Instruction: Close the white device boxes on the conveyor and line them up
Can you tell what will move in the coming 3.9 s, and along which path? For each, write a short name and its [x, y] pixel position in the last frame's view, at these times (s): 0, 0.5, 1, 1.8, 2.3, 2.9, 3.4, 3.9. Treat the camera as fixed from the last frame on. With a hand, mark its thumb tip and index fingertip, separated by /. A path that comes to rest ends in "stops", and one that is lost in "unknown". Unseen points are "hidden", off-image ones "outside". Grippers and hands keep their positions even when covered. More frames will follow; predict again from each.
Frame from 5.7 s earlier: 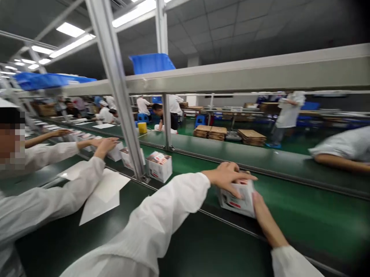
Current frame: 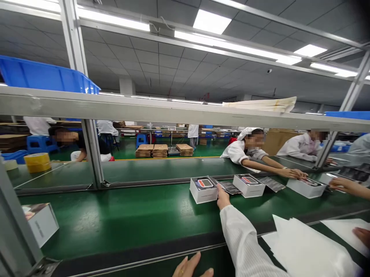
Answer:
white device box: [203, 189] [198, 210] [180, 212] [160, 224] [122, 233] stops
white device box: [249, 185] [249, 185] [249, 185] [249, 185] [233, 195] [213, 206] [202, 212] [179, 220]
right hand: [216, 180]/[216, 182] [214, 210]/[211, 206] [189, 220]/[191, 204] [193, 213]/[189, 210] unknown

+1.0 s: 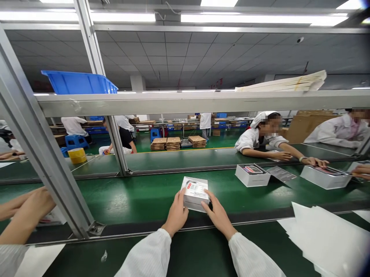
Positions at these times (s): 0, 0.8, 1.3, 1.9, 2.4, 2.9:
white device box: [195, 193] [177, 200] [150, 200] stops
white device box: [252, 175] [252, 175] [237, 184] [227, 190] [220, 196] [202, 204]
left hand: [183, 207]/[185, 188] [178, 205]/[188, 185] [205, 243]/[215, 231] [221, 235]/[232, 219] [203, 210]/[199, 187] [195, 206]/[199, 179]

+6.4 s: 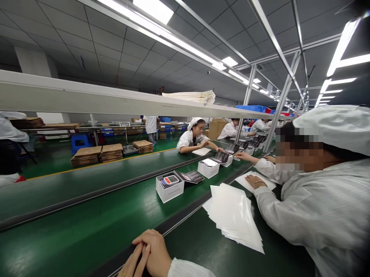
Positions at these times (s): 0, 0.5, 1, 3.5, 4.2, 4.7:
white device box: [170, 186] [170, 186] [153, 196] outside stops
white device box: [208, 168] [208, 168] [208, 168] [167, 188] [112, 235] [79, 258]
right hand: [143, 246]/[132, 245] [150, 234]/[142, 227] [170, 181]/[171, 187] [182, 175]/[183, 176] [160, 204]/[162, 192] [148, 215]/[147, 206]

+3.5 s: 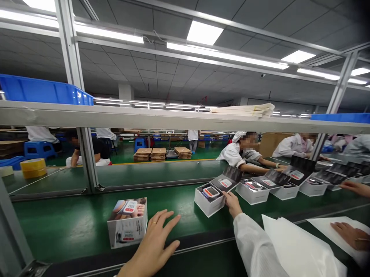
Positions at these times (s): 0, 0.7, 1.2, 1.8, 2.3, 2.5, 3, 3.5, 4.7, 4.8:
white device box: [209, 199] [173, 219] [154, 225] [51, 241] stops
white device box: [252, 191] [252, 191] [252, 191] [252, 191] [232, 199] [222, 203] [196, 213] [188, 219] [148, 218] [148, 218]
white device box: [283, 189] [283, 189] [283, 189] [283, 189] [283, 189] [283, 189] [283, 189] [283, 189] [215, 203] [212, 204]
left hand: [173, 239]/[180, 217] [179, 235]/[178, 203] [170, 224]/[178, 198] [167, 233]/[176, 206] outside/[200, 271] outside/[200, 271] [193, 235]/[191, 205] [185, 229]/[192, 201] outside/[191, 259] outside/[192, 259]
right hand: [223, 190]/[223, 192] [198, 213]/[200, 202] [186, 218]/[185, 210] [194, 218]/[191, 215] unknown

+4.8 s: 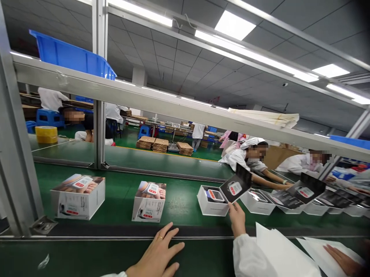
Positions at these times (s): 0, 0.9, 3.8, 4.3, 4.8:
white device box: [212, 201] [196, 213] [88, 212] stops
white device box: [257, 202] [257, 202] [257, 202] [257, 202] [192, 198]
left hand: [173, 263]/[186, 245] [187, 220]/[200, 197] unknown
right hand: [230, 200]/[230, 200] [205, 198]/[201, 194] unknown

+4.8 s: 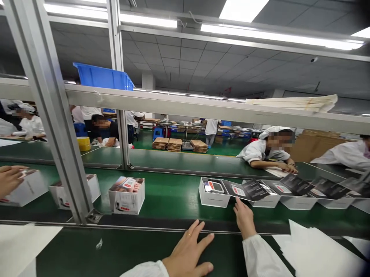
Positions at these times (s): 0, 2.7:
white device box: [214, 192] [153, 197]
white device box: [263, 198] [212, 188]
left hand: [208, 273]/[214, 235] [205, 210]/[205, 186]
right hand: [236, 196]/[234, 199] [224, 189]/[223, 185]

